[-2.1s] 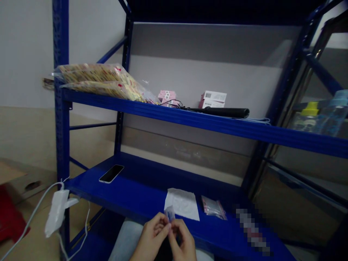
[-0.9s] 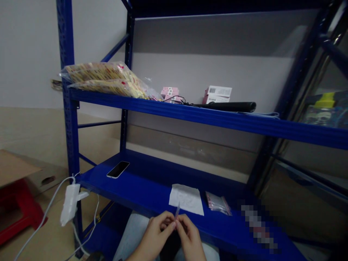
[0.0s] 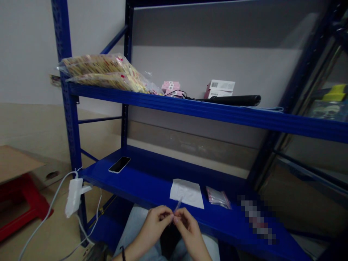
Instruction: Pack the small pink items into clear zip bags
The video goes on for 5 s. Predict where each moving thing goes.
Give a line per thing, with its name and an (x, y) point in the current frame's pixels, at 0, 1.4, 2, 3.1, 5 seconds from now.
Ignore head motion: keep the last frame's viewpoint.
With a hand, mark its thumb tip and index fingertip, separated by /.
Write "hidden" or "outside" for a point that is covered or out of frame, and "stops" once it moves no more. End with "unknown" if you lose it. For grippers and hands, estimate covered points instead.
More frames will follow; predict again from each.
small clear zip bag: (177, 207) (177, 225) (172, 219) (162, 164) (164, 172)
left hand: (175, 216)/(175, 220) (180, 239)/(183, 218) (180, 231)/(180, 212) (166, 166)/(166, 162) (220, 195)/(221, 195)
right hand: (175, 217)/(174, 220) (183, 234)/(178, 223) (189, 212)/(187, 215) (186, 174)/(186, 178) unknown

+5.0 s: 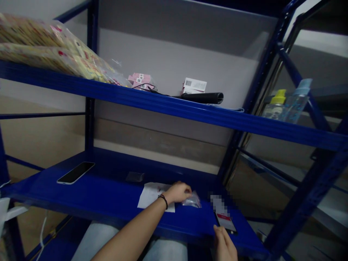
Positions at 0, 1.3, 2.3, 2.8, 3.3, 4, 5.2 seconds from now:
small clear zip bag: (191, 197) (154, 216) (148, 220) (146, 229) (144, 239) (163, 210) (135, 176)
left hand: (191, 195)/(192, 195) (145, 226)/(152, 225) (142, 222)/(144, 231) (141, 230)/(142, 240) outside/(149, 224) (160, 216)/(164, 210) (152, 195)/(154, 182)

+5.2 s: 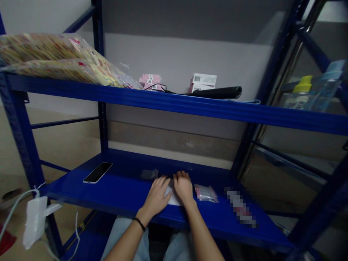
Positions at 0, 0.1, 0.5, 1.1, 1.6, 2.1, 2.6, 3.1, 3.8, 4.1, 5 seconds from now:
small clear zip bag: hidden hidden (207, 192) (205, 185) (201, 180) (184, 179) (165, 185) (164, 195) (167, 200) (169, 210) (168, 219)
left hand: (169, 191)/(170, 179) (173, 198)/(176, 190) (214, 200)/(208, 185) (209, 191)/(207, 179) (205, 187)/(203, 173) (183, 181)/(186, 180) (167, 188)/(169, 191) (166, 193)/(169, 196) (166, 196)/(168, 203) (164, 201)/(166, 207) (176, 242)/(178, 211)
right hand: (177, 175)/(177, 177) (193, 175)/(191, 176) (228, 218)/(226, 222) (231, 215)/(228, 220) (207, 176)/(207, 183) (186, 181)/(187, 184) (165, 191)/(164, 195) (165, 199)/(163, 197) (168, 199)/(168, 193) (173, 204)/(168, 204) (171, 222)/(167, 220)

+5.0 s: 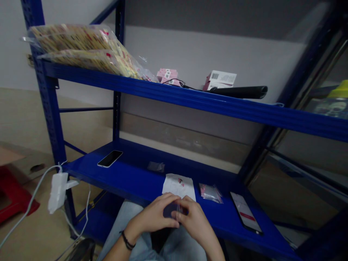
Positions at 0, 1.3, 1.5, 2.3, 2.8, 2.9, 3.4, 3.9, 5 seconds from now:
small clear zip bag: (173, 210) (170, 216) (169, 215) (188, 195) (158, 162) (159, 159) (157, 163) (156, 166) (156, 166)
left hand: (180, 231)/(184, 203) (176, 236)/(179, 204) (176, 231)/(177, 204) (185, 199)/(189, 193) (162, 164)/(162, 157) (162, 165)/(162, 157) (166, 173)/(163, 163) (169, 193)/(173, 183) (170, 190)/(173, 183)
right hand: (176, 212)/(173, 210) (174, 221)/(168, 211) (173, 217)/(168, 211) unknown

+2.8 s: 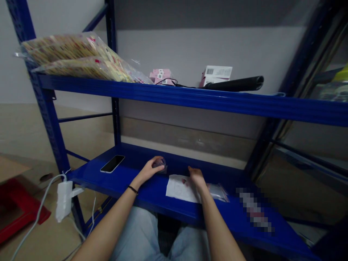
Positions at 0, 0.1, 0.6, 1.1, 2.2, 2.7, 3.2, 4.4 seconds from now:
small clear zip bag: hidden hidden hidden hidden (220, 190) (188, 196) (180, 194) (177, 198)
left hand: (163, 166)/(164, 159) (164, 167)/(164, 158) (169, 174)/(165, 164) (174, 195)/(177, 184) (173, 192)/(176, 184) (192, 195)/(196, 192) (183, 201)/(185, 199) (175, 199)/(178, 206)
right hand: (189, 166)/(191, 172) (187, 169)/(188, 175) (184, 176)/(184, 176) (183, 175)/(184, 176) (231, 190)/(229, 191) (193, 195)/(192, 196) (180, 201)/(177, 197) (182, 200)/(182, 207)

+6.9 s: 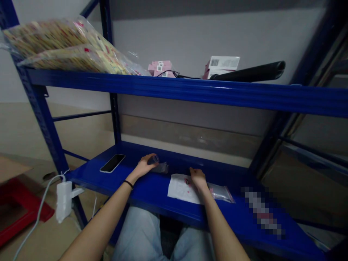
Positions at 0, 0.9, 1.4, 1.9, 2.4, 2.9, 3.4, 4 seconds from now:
small clear zip bag: (153, 160) (158, 167) stops
small clear zip bag: hidden hidden hidden hidden (222, 191) (222, 187) (219, 188) (175, 200)
left hand: (157, 163)/(157, 156) (175, 183)/(175, 171) (182, 191)/(183, 181) unknown
right hand: (191, 166)/(192, 173) (188, 174)/(189, 175) (230, 185)/(229, 189) (236, 193)/(232, 197) (239, 193)/(235, 194) (231, 191)/(227, 191) (226, 192)/(223, 195) (178, 207)/(176, 214)

